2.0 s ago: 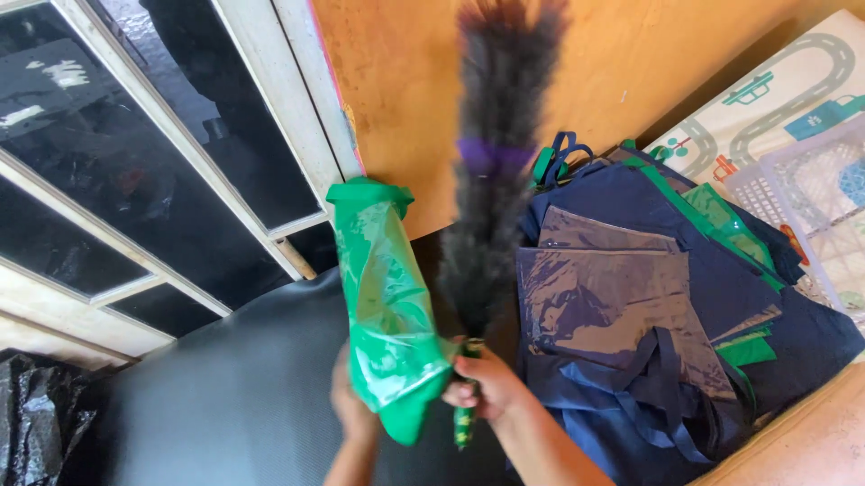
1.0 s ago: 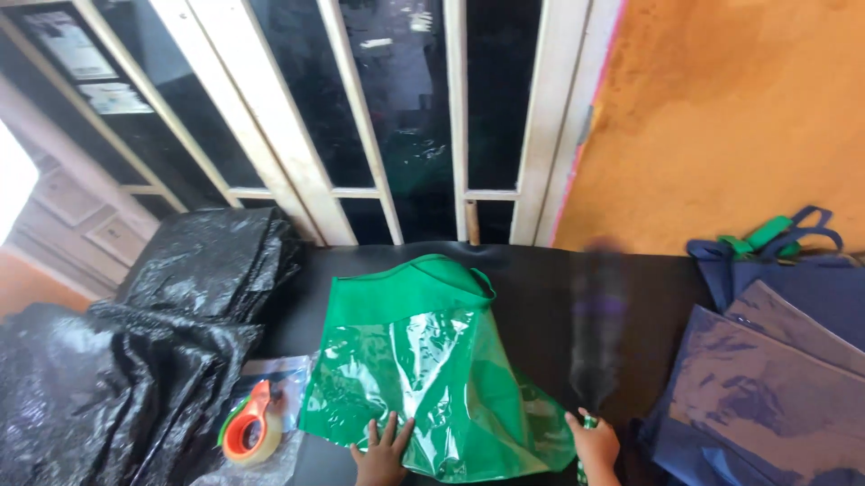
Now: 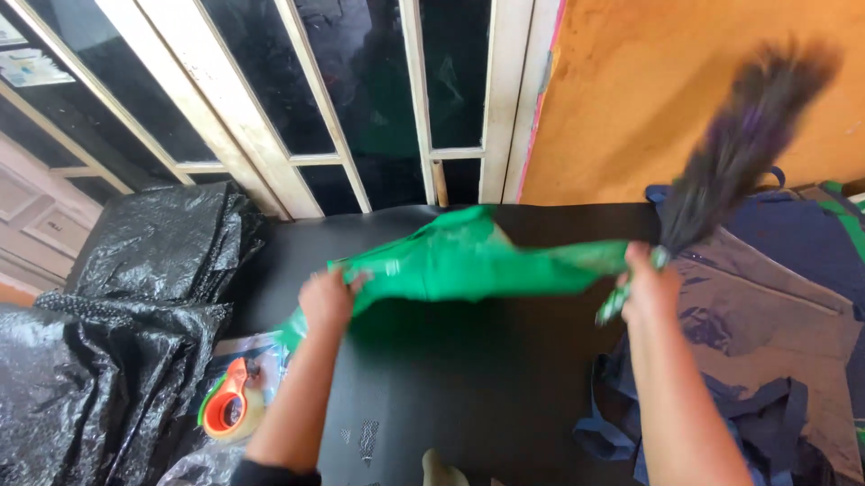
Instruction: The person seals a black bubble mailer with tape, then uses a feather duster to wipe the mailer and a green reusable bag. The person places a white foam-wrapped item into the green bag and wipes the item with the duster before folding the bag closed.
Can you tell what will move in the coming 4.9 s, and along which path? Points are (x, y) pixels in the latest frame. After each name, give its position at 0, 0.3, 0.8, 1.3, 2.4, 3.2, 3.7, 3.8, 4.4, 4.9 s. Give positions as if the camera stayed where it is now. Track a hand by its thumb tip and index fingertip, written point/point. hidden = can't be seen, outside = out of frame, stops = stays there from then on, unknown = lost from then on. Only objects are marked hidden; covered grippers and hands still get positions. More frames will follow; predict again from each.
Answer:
green tote bag with clear panel: (453, 266) (461, 215) (442, 331) (415, 337) stops
black feather duster: (723, 175) (819, 197) (665, 334) (470, 318) (391, 297) (402, 408) (413, 365) (417, 395) (424, 367) (462, 375)
left hand: (363, 279)/(343, 277) (291, 231)/(282, 204) (355, 428)/(366, 390) (368, 433)/(337, 391) (344, 443)/(314, 400) (347, 447)/(311, 416) (352, 442)/(306, 397) stops
right hand: (632, 250)/(637, 259) (718, 200)/(730, 207) (611, 393)/(613, 403) (528, 417)/(521, 388) (428, 353)/(430, 342) (486, 414)/(479, 406) (497, 397)/(490, 386) (505, 404)/(498, 397) (503, 394)/(499, 385) (536, 421)/(530, 411)

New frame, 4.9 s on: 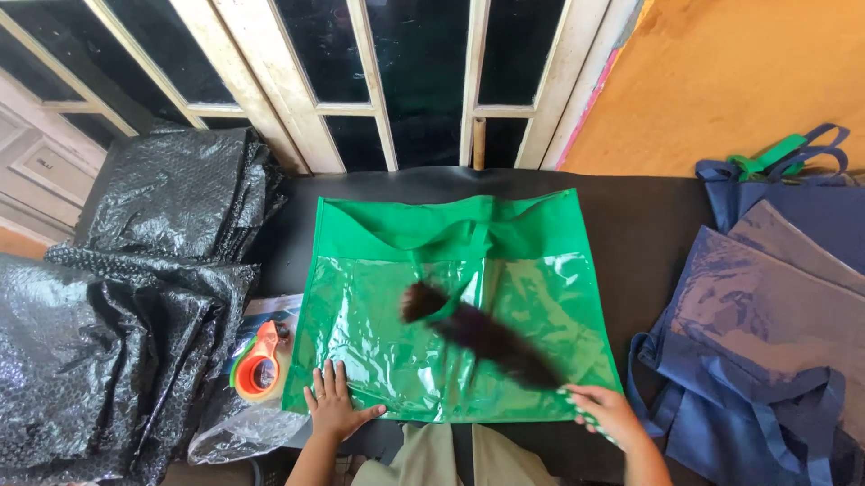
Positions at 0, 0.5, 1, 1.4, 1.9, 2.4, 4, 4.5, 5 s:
green tote bag with clear panel: (453, 308) (453, 308) (453, 308) (453, 308) (467, 315) (469, 278) (471, 306) stops
black feather duster: (500, 348) (536, 339) (615, 305) (617, 322) (717, 326) (717, 326) (717, 326) (734, 293) (759, 246)
left hand: (386, 406)/(337, 360) (386, 405)/(338, 360) (387, 406)/(338, 361) (380, 406)/(338, 365) (341, 299)/(301, 295) (325, 253)/(328, 249) (343, 387)/(324, 357) (370, 381)/(342, 360) (383, 384)/(349, 353)
right hand: (573, 396)/(566, 386) (614, 418)/(606, 403) (647, 405)/(645, 392) (654, 408)/(654, 398) (641, 341)/(654, 336) (600, 265)/(608, 268) unknown

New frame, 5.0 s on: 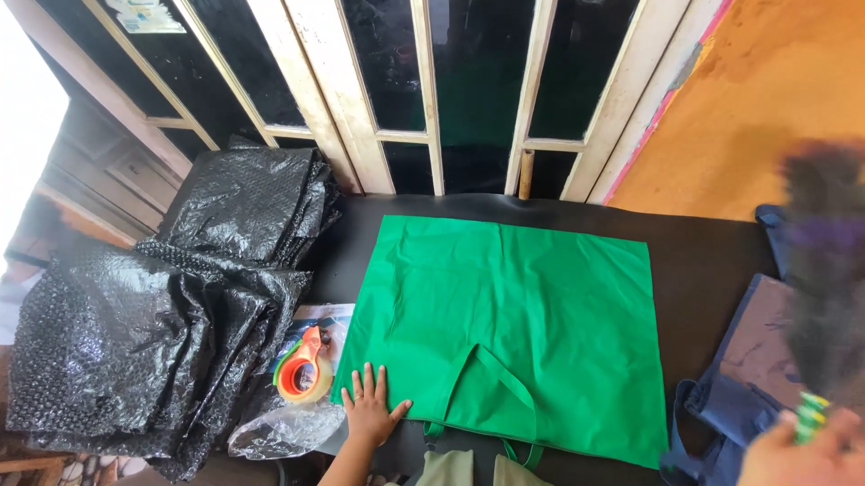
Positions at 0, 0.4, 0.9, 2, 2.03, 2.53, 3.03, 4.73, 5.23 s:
black feather duster: (824, 297) (430, 370) (435, 297) (473, 347) (474, 369) (521, 287) (550, 292) (692, 368) (645, 350)
left hand: (411, 402)/(381, 367) (410, 405)/(380, 380) (414, 408)/(381, 366) (400, 395)/(409, 393) (395, 394)/(422, 385) (466, 408)/(463, 421) (438, 368)/(432, 347) (451, 411)/(460, 390) (455, 413)/(461, 390)
right hand: (764, 406)/(814, 390) (528, 388)/(518, 377) (515, 355)/(513, 335) (571, 386)/(561, 374) (576, 397)/(565, 386) (578, 359)/(575, 346) (591, 363)/(589, 352) (710, 447)/(700, 434) (697, 444)/(694, 434)

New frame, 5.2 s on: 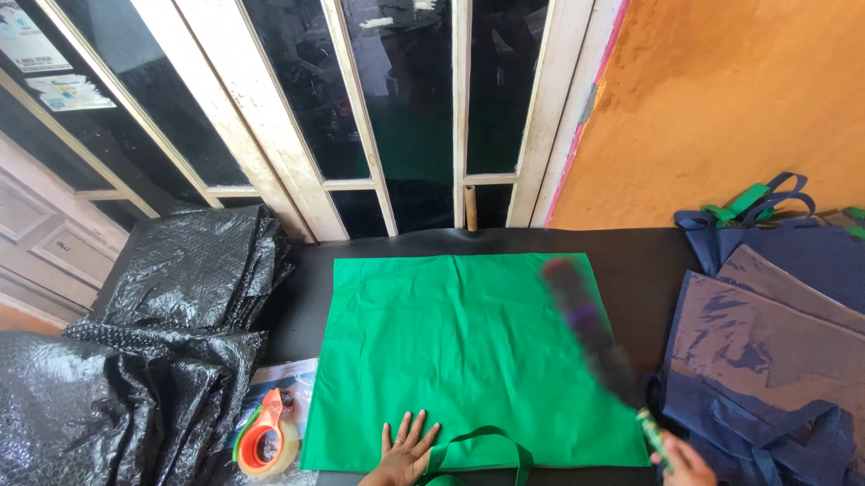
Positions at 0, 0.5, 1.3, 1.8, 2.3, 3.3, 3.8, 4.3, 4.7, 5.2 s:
green tote bag with clear panel: (469, 358) (469, 358) (433, 355) (505, 292) (473, 277) (468, 345) (468, 345) (467, 344) (474, 339) (718, 456)
black feather duster: (604, 354) (769, 353) stops
left hand: (435, 450)/(439, 425) (395, 410)/(424, 404) (536, 378)/(521, 328) (512, 332)/(531, 294) (349, 359)/(355, 342) (392, 408)/(395, 394) (434, 429)/(445, 415) (436, 400)/(420, 381) (452, 440)/(421, 405) outside
right hand: (666, 438)/(663, 428) (635, 438)/(654, 427) (530, 370)/(517, 354) (528, 364)/(532, 364) (532, 391)/(529, 357) (520, 451)/(530, 420) outside/(540, 432) outside/(546, 436) outside outside

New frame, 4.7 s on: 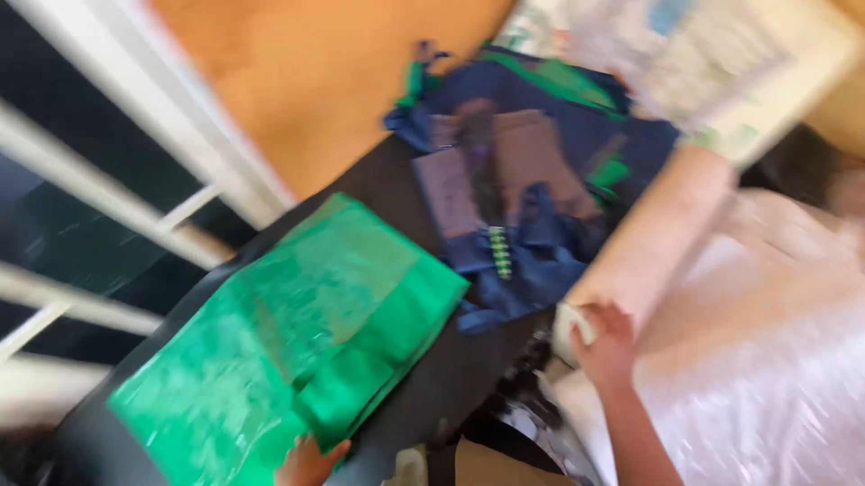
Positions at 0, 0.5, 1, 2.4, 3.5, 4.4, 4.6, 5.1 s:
green tote bag with clear panel: (291, 358) (381, 274) stops
white foam pillow in plastic wrap: (750, 378) (749, 425) (761, 440) (778, 416) (403, 271) (412, 291) (420, 289) (308, 353)
left hand: (351, 441)/(310, 441) (505, 383)/(509, 352) (575, 438)/(576, 375) (619, 405)/(618, 351) unknown
right hand: (576, 324)/(579, 308) outside (801, 484)/outside (842, 485)/outside (450, 305)/(478, 283) (564, 289)/(564, 262) (530, 223)/(553, 202) (436, 269)/(442, 272)

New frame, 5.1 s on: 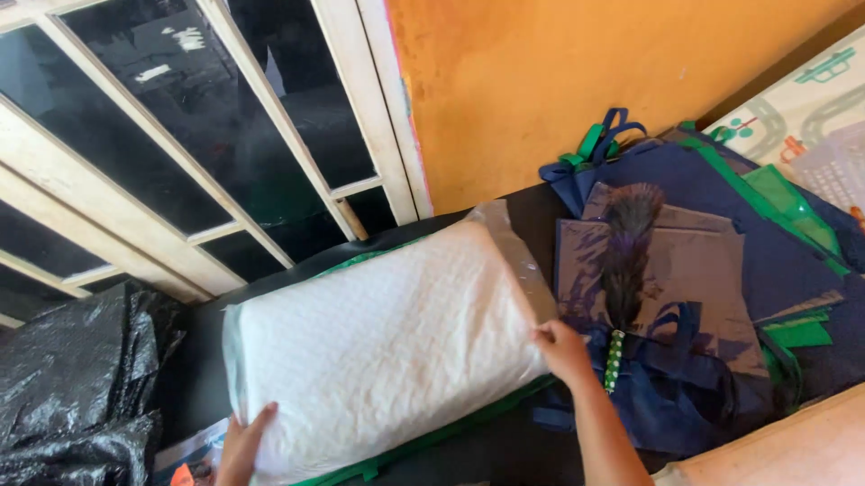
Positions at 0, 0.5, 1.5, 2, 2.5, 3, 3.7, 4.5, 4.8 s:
black feather duster: (626, 277) (623, 270) (290, 332) (321, 310) (334, 301) (413, 280) (363, 392) (527, 309) (426, 393)
white foam pillow in plastic wrap: (385, 351) (370, 363) (357, 366) stops
left hand: (271, 407)/(258, 406) (256, 423)/(238, 436) (311, 443)/(285, 412) (308, 438)/(281, 406) (312, 433)/(282, 405) (311, 431)/(280, 405) (311, 434)/(283, 406) stops
right hand: (532, 333)/(536, 338) (602, 360)/(634, 357) (379, 390)/(373, 354) (393, 376)/(397, 346) (408, 359)/(407, 336) (478, 333)/(477, 313) (472, 381)/(464, 364) (562, 377)/(567, 361) (542, 413)/(536, 397)

